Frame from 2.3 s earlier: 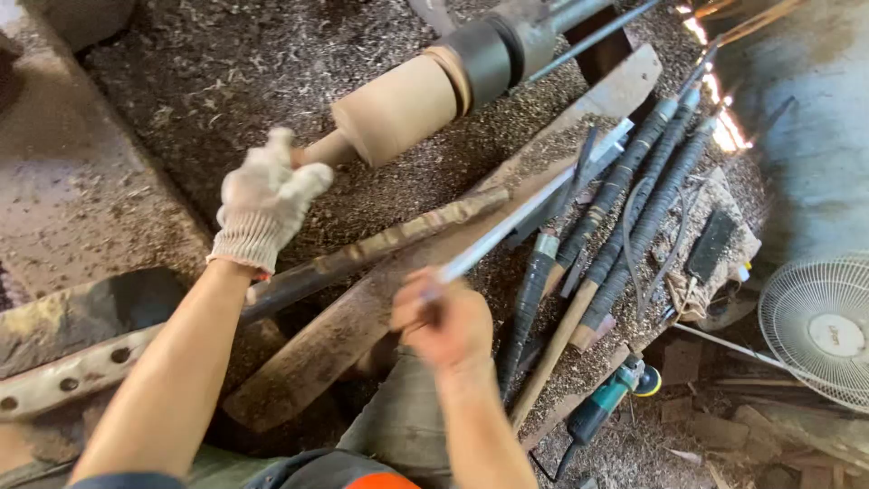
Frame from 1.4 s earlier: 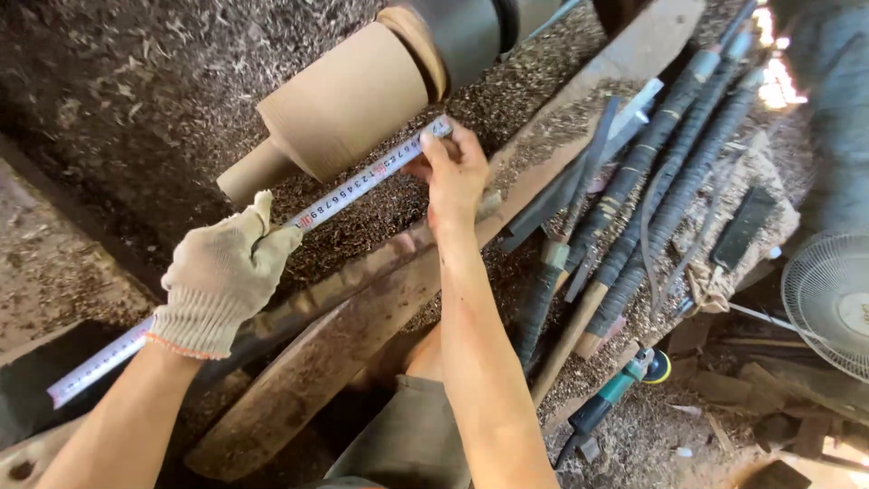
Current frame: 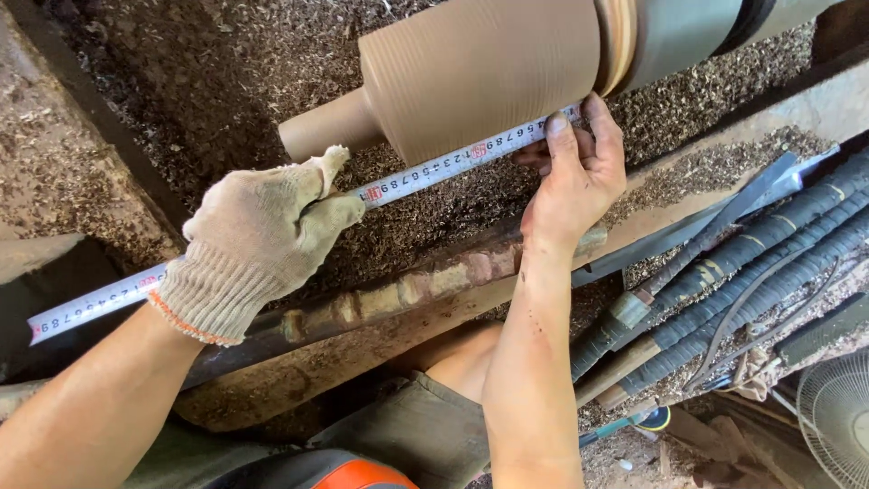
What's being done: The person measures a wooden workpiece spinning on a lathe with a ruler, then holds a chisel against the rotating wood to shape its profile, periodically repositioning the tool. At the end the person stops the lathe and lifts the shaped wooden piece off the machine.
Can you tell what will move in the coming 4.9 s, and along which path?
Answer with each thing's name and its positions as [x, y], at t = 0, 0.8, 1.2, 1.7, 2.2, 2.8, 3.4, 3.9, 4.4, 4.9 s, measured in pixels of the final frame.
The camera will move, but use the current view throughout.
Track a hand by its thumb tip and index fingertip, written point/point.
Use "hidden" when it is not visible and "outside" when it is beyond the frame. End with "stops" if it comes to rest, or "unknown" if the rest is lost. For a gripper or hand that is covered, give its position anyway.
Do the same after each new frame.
white measuring ruler strip: [326, 213] [316, 216] [316, 217] [314, 216] [295, 204] [639, 162] [687, 84] [668, 53] [657, 53] outside
left hand: [354, 201]/[336, 160] [356, 204]/[337, 159] [354, 206]/[335, 153] [353, 207]/[335, 156] [321, 197]/[300, 150] [283, 440]/[269, 366] [371, 187]/[393, 155] [364, 188]/[386, 150] [363, 182]/[386, 143] [418, 321]/[413, 266]
right hand: [562, 117]/[591, 91] [562, 117]/[585, 90] [561, 116]/[585, 89] [563, 117]/[586, 90] [610, 149]/[632, 125] [594, 143]/[590, 110] [434, 131]/[457, 116] [419, 92]/[446, 82] [423, 88]/[450, 73] outside

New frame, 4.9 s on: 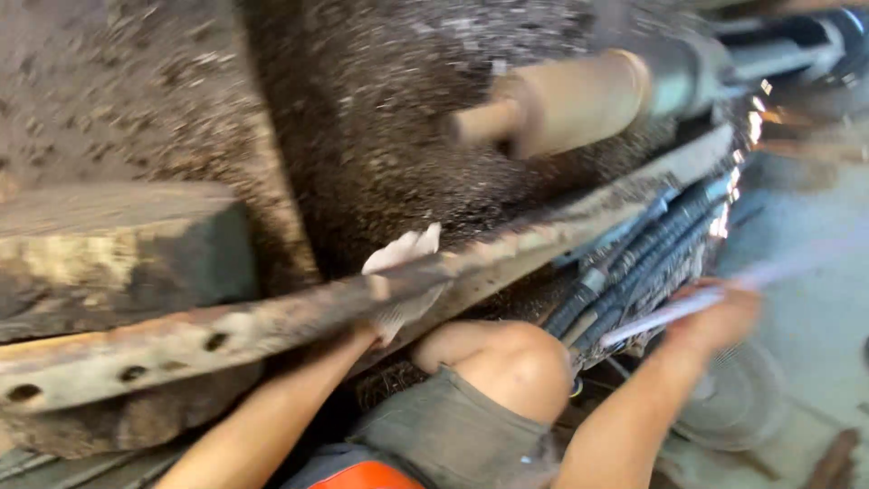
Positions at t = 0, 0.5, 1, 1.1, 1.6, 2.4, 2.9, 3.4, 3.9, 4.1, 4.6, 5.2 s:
white measuring ruler strip: [740, 283] [662, 347] [666, 273] stops
long chisel with black wrapped handle: [592, 283] [592, 283] [566, 295] [587, 289] [581, 406] [526, 346] [511, 327] [520, 325] [517, 325] [515, 326] [504, 330] [518, 328]
left hand: [449, 292]/[436, 249] [494, 168]/[500, 93] [508, 274]/[493, 226] [578, 385]/[552, 301] outside/[619, 460] [502, 222]/[536, 210] [476, 238]/[478, 210] [481, 238]/[476, 214] [481, 237]/[475, 208] [482, 244]/[476, 216] stops
right hand: [743, 287]/[737, 283] [542, 367]/[550, 364] [464, 418]/[481, 403] [490, 438]/[505, 427] outside/[612, 440] [527, 466]/[528, 386] [510, 447]/[515, 367] [530, 437]/[527, 358] [526, 439]/[524, 361] [516, 440]/[521, 369] [493, 455]/[507, 371] [520, 443]/[526, 364]

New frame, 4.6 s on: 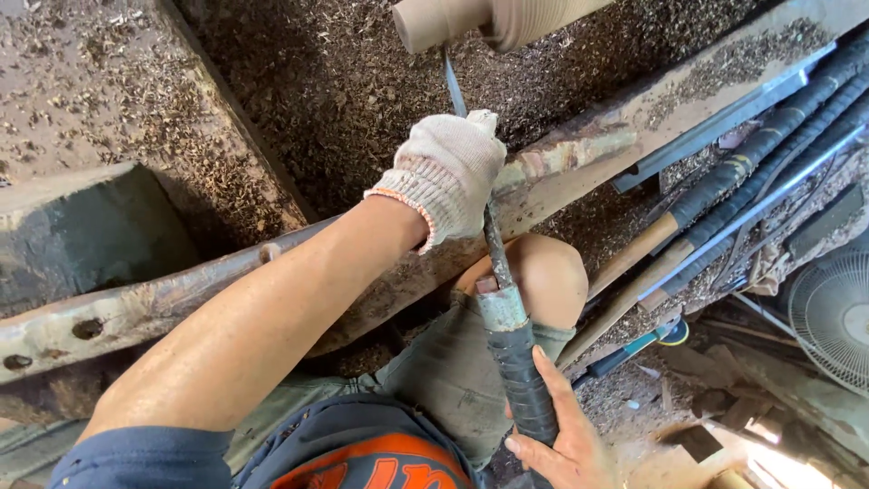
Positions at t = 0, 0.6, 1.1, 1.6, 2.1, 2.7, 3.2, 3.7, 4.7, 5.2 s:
long chisel with black wrapped handle: [501, 308] [521, 305] [535, 300] [525, 303] [496, 312] [530, 302] [548, 293] [529, 300] stops
left hand: [468, 214]/[464, 174] [471, 209]/[462, 174] [477, 204]/[467, 173] [475, 204]/[465, 168] [468, 205]/[469, 161] [480, 198]/[473, 173] stops
right hand: [512, 447]/[536, 351] [547, 436]/[560, 343] [573, 426]/[579, 336] [552, 431]/[564, 342] [500, 452]/[526, 358] [553, 436]/[567, 349] [590, 418]/[591, 334] [552, 432]/[566, 349] [551, 436]/[564, 351] [546, 437]/[558, 353]

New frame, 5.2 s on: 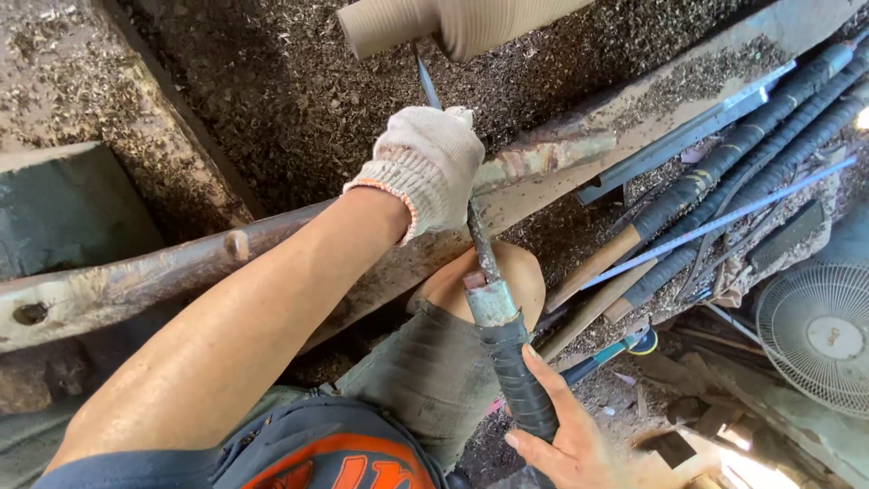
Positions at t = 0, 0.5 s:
right hand: [511, 439]/[525, 354] [488, 444]/[513, 356]

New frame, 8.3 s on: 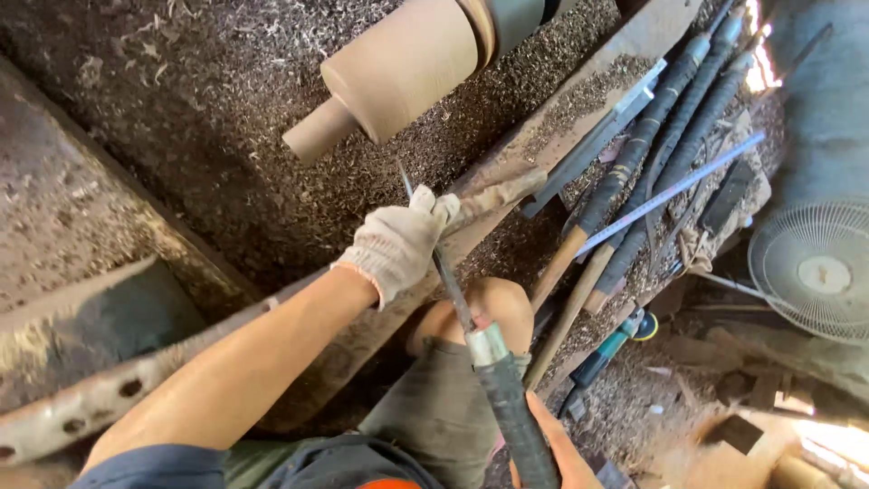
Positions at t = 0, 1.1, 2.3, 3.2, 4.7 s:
long chisel with black wrapped handle: [486, 345] [474, 321] [463, 324] [467, 317] [484, 302]
left hand: [437, 226]/[449, 211] [413, 259]/[402, 239] [405, 259]/[398, 239] [411, 264]/[402, 232] [410, 255]/[399, 236]
right hand: [518, 471]/[528, 399] [515, 459]/[513, 366] [490, 467]/[498, 373] [497, 464]/[505, 364] [539, 421]/[527, 336]

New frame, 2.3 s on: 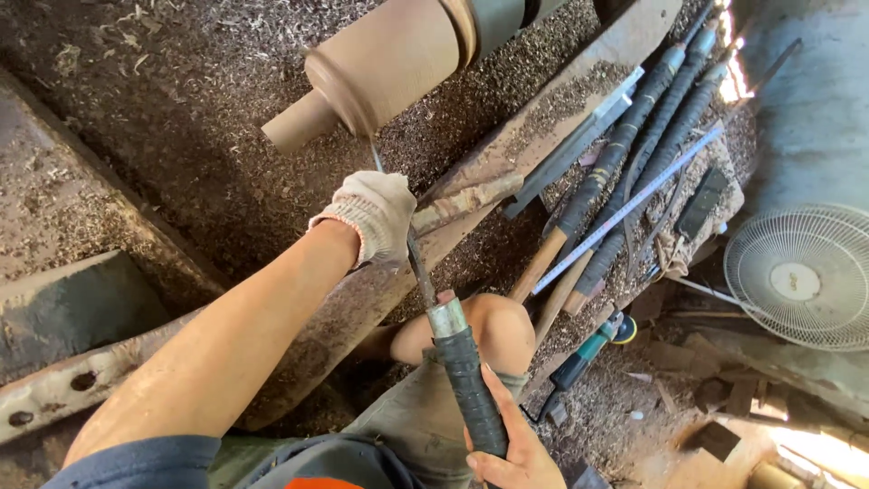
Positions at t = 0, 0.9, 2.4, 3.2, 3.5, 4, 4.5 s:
long chisel with black wrapped handle: [447, 318] [451, 310] [469, 296] [429, 321] [434, 319] [461, 309] [475, 299]
left hand: [388, 252]/[381, 231] [394, 256]/[385, 224] [394, 248]/[382, 229] [379, 268]/[373, 230] [379, 268]/[370, 232] [390, 255]/[380, 231] [398, 252]/[388, 230]
right hand: [474, 463]/[483, 369] [481, 460]/[490, 360] [524, 417]/[513, 332] [440, 472]/[459, 374] [455, 471]/[472, 374] [507, 449]/[504, 354] [533, 422]/[521, 334]

